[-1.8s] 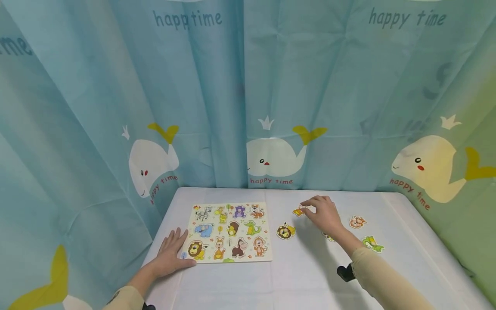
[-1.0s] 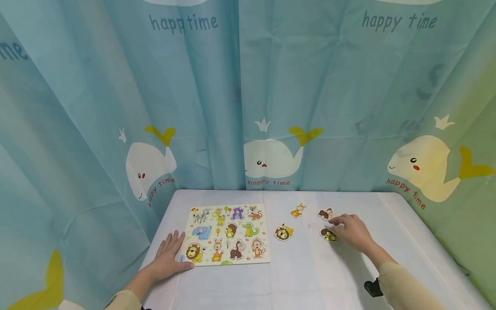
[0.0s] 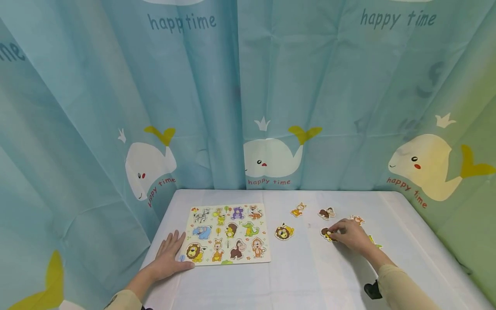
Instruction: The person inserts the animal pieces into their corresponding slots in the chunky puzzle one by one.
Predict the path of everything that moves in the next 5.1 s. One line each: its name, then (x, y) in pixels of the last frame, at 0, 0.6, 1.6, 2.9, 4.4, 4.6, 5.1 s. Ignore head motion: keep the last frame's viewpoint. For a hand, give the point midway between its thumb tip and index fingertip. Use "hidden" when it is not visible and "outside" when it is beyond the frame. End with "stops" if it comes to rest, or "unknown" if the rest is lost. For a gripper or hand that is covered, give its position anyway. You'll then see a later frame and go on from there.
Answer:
brown hedgehog puzzle piece: (327, 234) (327, 234) (327, 234) (321, 228) (273, 223) (265, 223) (249, 224)
right hand: (329, 236) (329, 235) (329, 236) (323, 228) (273, 221) (266, 222) (250, 223)

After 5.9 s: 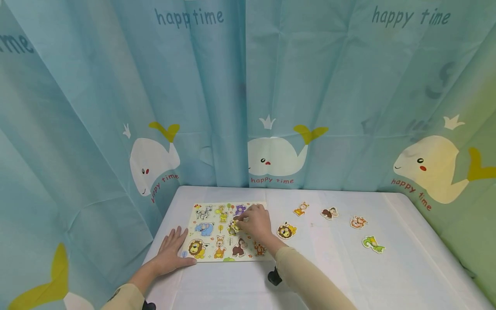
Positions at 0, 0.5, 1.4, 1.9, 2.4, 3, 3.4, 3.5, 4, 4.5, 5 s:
right hand: (237, 224) (234, 225) (233, 228) (233, 229) (233, 229) (233, 230) (235, 226) (238, 222) (255, 210) (279, 210) (319, 211)

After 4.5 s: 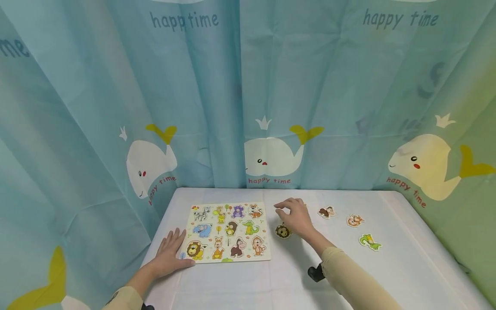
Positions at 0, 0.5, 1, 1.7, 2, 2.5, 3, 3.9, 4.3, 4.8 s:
green crocodile puzzle piece: (369, 242) (369, 242) (369, 242) (368, 240) (368, 240) (368, 241) (367, 240) (360, 241) stops
right hand: (276, 209) (316, 210) (354, 221) (372, 240) (373, 243) (373, 245) (373, 245) (365, 244) stops

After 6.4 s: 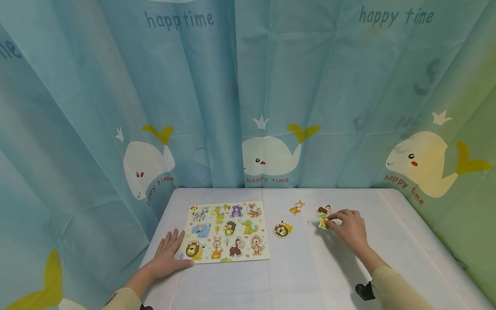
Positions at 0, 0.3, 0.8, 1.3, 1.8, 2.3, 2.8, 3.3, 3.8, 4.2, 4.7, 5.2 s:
green crocodile puzzle piece: (324, 221) (310, 219) (286, 219) (270, 219) (259, 222) (250, 225) stops
right hand: (328, 223) (313, 220) (289, 219) (274, 219) (262, 221) (253, 225) (249, 227) stops

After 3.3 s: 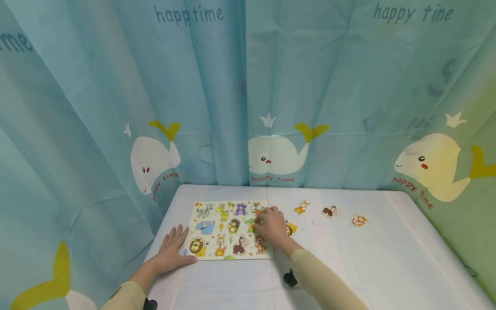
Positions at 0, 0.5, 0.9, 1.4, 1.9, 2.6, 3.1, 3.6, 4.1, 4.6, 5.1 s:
right hand: (254, 227) (254, 227) (254, 227) (254, 227) (254, 227) (255, 224) (275, 212) (285, 214) (288, 224) (288, 229) (288, 230)

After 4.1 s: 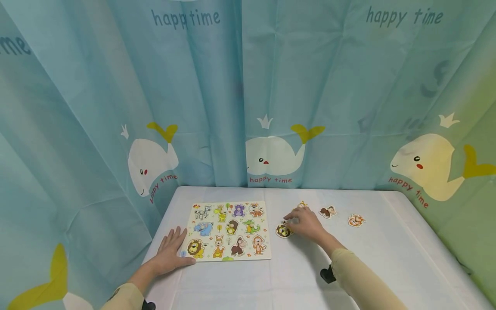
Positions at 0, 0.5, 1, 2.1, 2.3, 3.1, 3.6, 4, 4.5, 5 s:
yellow lion puzzle piece: (284, 231) (284, 230) (284, 230) (287, 228) (287, 228) (285, 226) (271, 221) (254, 222) (235, 227) (211, 237)
right hand: (286, 224) (286, 230) (285, 230) (288, 230) (287, 230) (286, 228) (270, 222) (254, 222) (234, 228) (210, 237)

